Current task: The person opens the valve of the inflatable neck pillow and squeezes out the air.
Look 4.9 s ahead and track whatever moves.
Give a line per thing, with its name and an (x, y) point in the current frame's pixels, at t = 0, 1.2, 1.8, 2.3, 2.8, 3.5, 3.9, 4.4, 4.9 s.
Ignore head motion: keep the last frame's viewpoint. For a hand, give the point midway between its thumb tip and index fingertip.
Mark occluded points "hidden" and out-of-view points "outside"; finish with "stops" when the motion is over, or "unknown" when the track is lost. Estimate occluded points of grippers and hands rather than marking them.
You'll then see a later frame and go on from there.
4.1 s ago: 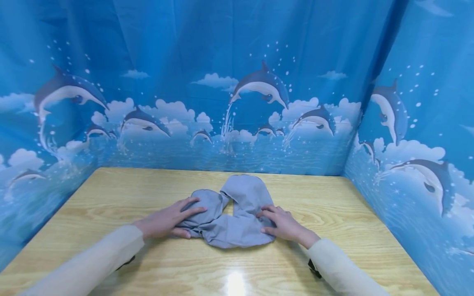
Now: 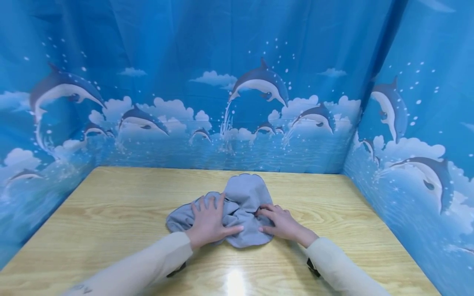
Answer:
left hand: (233, 209) (230, 208) (234, 208) (233, 205) (234, 208) (233, 212) (240, 209) (241, 213) (240, 213)

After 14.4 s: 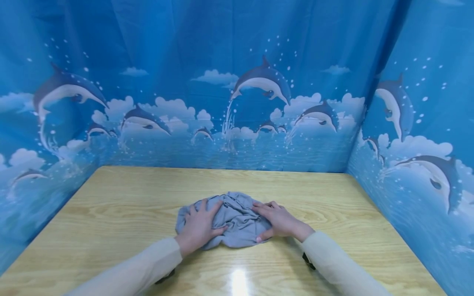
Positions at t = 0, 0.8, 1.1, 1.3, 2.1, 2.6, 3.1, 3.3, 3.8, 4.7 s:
left hand: (225, 214) (228, 219) (230, 222) (230, 222) (239, 221) (240, 223) (240, 224) (240, 223) (242, 207) (240, 209)

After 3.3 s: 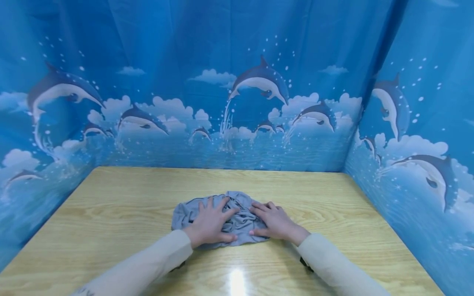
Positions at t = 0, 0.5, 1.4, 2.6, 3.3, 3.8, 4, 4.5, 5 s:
left hand: (238, 223) (241, 207) (239, 209) (236, 218) (233, 218) unknown
right hand: (248, 220) (248, 220) (248, 217) (257, 218) (259, 218) (259, 219) (256, 220) (255, 224) (253, 219)

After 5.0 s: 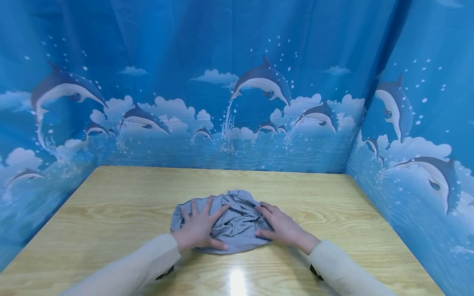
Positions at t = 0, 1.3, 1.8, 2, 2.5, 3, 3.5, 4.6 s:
right hand: (254, 220) (249, 216) (247, 218) (245, 221) stops

